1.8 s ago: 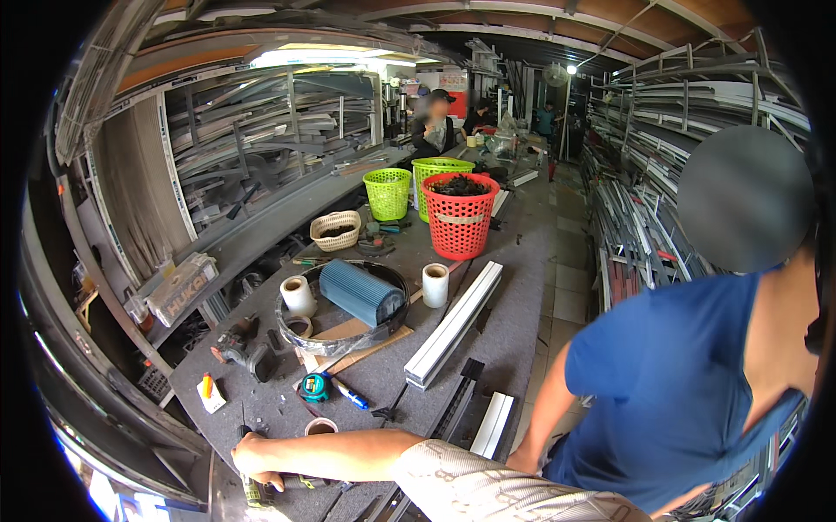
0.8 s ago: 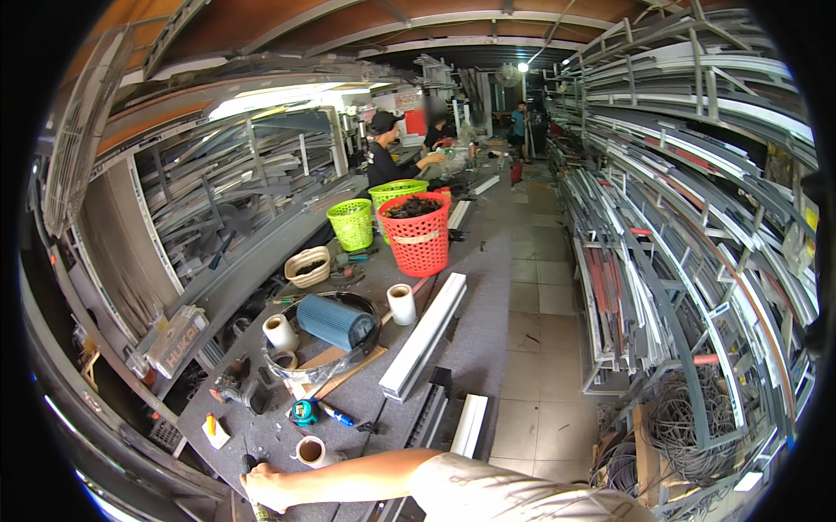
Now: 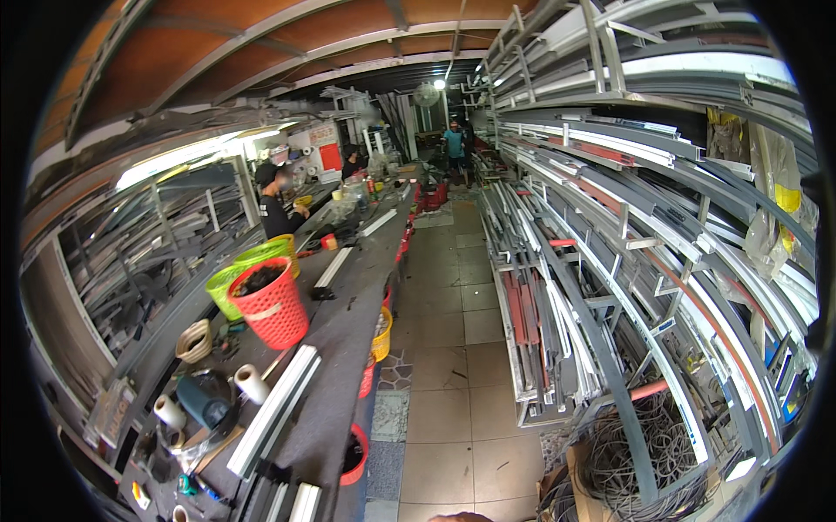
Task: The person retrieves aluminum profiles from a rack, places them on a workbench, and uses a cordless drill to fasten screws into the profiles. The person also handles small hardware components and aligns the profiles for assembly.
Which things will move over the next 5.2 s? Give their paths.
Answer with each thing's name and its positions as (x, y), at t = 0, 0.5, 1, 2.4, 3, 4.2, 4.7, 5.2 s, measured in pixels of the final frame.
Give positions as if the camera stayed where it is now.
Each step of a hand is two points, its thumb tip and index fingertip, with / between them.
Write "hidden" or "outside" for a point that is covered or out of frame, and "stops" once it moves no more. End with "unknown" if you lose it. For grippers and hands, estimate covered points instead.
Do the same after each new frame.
left hand: outside (463, 481)/(460, 462) (444, 357)/(442, 350) (397, 227)/(395, 227) stops
right hand: outside (508, 480)/(514, 466) (471, 388)/(474, 380) (414, 203)/(414, 203) (396, 192)/(395, 192) unknown

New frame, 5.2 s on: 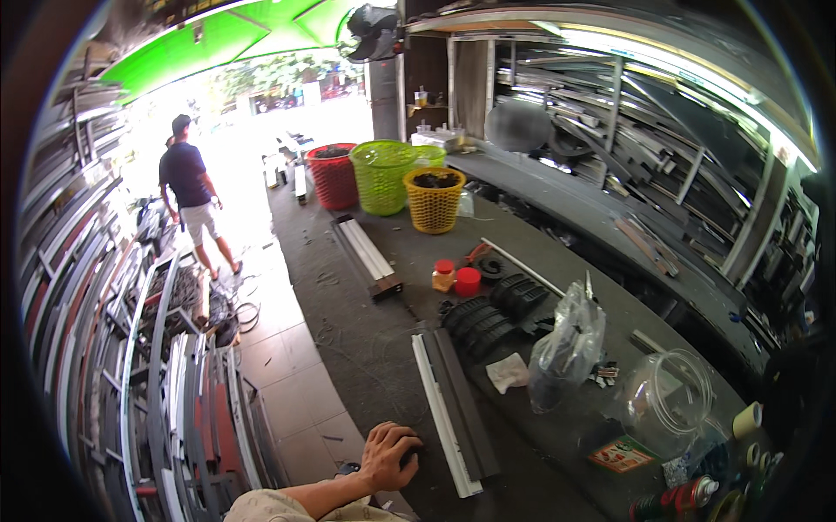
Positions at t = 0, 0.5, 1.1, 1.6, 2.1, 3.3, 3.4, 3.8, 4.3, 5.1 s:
green cordless drill: hidden hidden hidden hidden (326, 167) (326, 167) (326, 167) (327, 169) (279, 136) (270, 148)
small metal screw: hidden hidden hidden (299, 416) (234, 307) hidden hidden hidden hidden (269, 169)
left hand: (415, 457)/(419, 444) (416, 448)/(420, 438) (414, 450)/(422, 443) (303, 419)/(313, 426) (234, 311)/(240, 316) (250, 177)/(252, 179) (253, 173)/(255, 175) (264, 160)/(266, 162) (275, 155)/(277, 155) (267, 169)/(271, 168)
right hand: (736, 499)/(740, 491) (709, 518)/(714, 519) unknown

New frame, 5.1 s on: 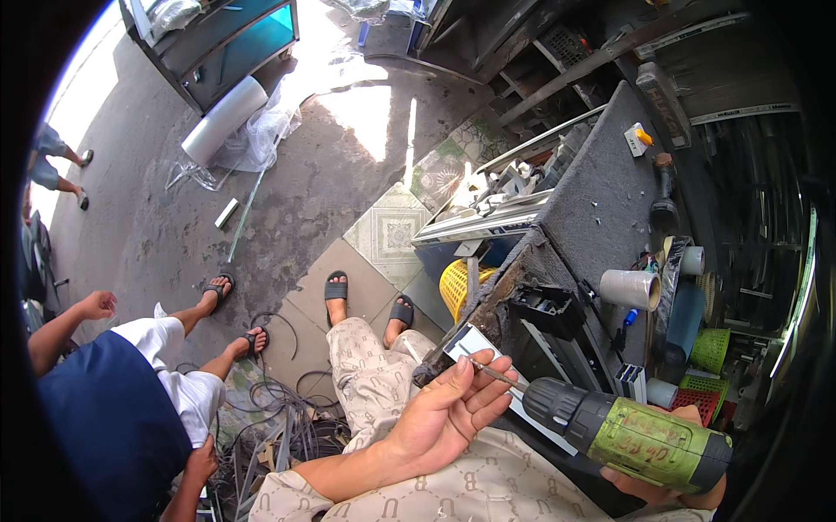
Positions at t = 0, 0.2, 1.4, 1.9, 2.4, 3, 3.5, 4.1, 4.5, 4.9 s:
green cordless drill: (640, 441) (634, 428) (636, 429) (632, 438) (641, 429) (647, 412) (646, 406) (643, 412) (634, 425) (628, 435)
white aluminum profile: (512, 389) (512, 389) (501, 378) (498, 378) (508, 384) (511, 385) (516, 389) (516, 388) stops
left hand: (459, 363)/(487, 353) (482, 389)/(498, 342) (524, 430)/(554, 388) (524, 424)/(548, 391) (470, 373)/(463, 339) (442, 387)/(471, 341) (461, 375)/(472, 341) (469, 376)/(476, 315) (474, 383)/(489, 331) (470, 384)/(488, 332)
right hand: (603, 480)/(614, 417) (601, 467)/(599, 417) (621, 461)/(614, 430) (613, 461)/(613, 425) (635, 439)/(616, 427) (628, 464)/(620, 415) (613, 466)/(611, 415) (694, 369)/(628, 386) (635, 403)/(616, 418) (621, 457)/(617, 432)

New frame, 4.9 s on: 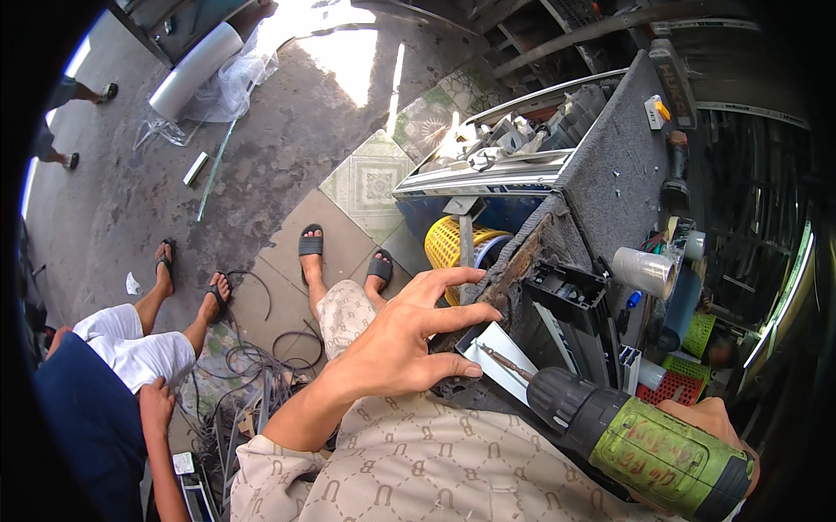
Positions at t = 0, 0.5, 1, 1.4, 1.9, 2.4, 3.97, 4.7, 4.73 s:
green cordless drill: (647, 446) (643, 454) (640, 451) (641, 450) (639, 453) (639, 452) (700, 464) (658, 296) (654, 293)
left hand: (471, 376)/(496, 317) (473, 379)/(497, 321) (474, 378)/(496, 322) (475, 380)/(497, 322) (475, 380)/(499, 320) (476, 379)/(499, 320) (463, 336)/(471, 323) (611, 206)/(610, 190) (608, 204)/(607, 188)
right hand: (637, 468)/(637, 443) (634, 473)/(642, 451) (632, 473)/(645, 453) (633, 472)/(648, 452) (633, 471)/(646, 449) (631, 468)/(640, 443) (644, 481)/(670, 448) (641, 316)/(664, 295) (638, 313)/(661, 291)

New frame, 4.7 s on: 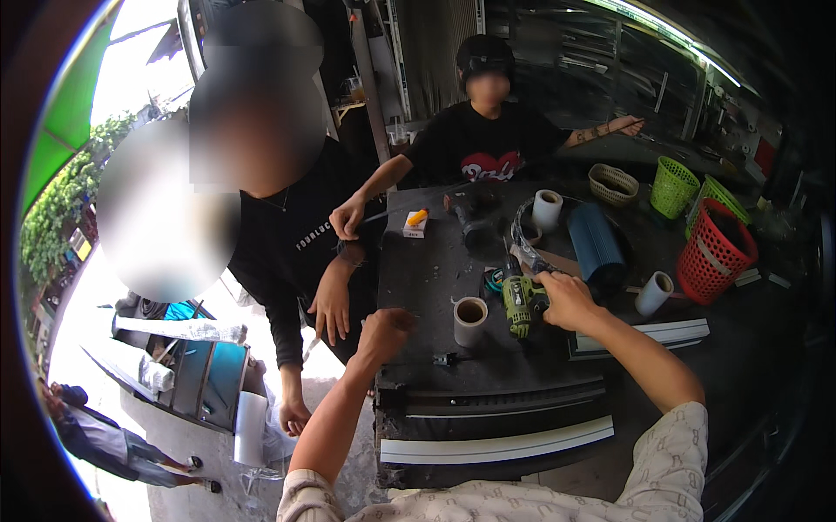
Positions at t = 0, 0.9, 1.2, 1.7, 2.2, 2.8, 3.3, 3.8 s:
thin gray cord: (440, 190) (453, 273) (495, 261) (499, 262) (525, 247) (556, 222) (510, 210) (494, 175)
left hand: (415, 328)/(411, 320) (435, 281)/(426, 278) (434, 276)/(425, 280) (438, 291)/(432, 285) (485, 263)/(479, 249) (557, 219)/(542, 196) (505, 208)/(499, 219) (418, 148)/(419, 154)
right hand: (547, 313)/(540, 281) (559, 256)/(556, 244) (561, 251)/(559, 247) (564, 229)/(560, 223) (571, 221)/(566, 214) (571, 201)/(570, 200) (541, 210)/(547, 206) (576, 187)/(578, 188)

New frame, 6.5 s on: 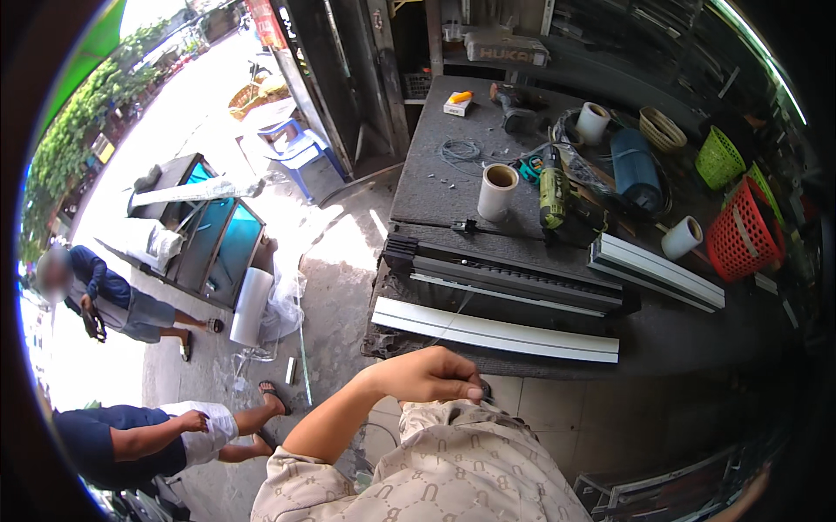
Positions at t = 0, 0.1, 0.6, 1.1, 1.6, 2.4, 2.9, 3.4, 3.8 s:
thin gray cord: hidden hidden (531, 407) (430, 322) (409, 319) (392, 288) (418, 266) (422, 270) (415, 263)
left hand: (481, 395)/(480, 400) (458, 402)/(454, 402) (534, 401)/(529, 402) (395, 329)/(399, 339) (389, 314)/(396, 323) (378, 276)/(384, 295) (397, 272)/(405, 268) (400, 273)/(410, 268) (400, 276)/(412, 269)

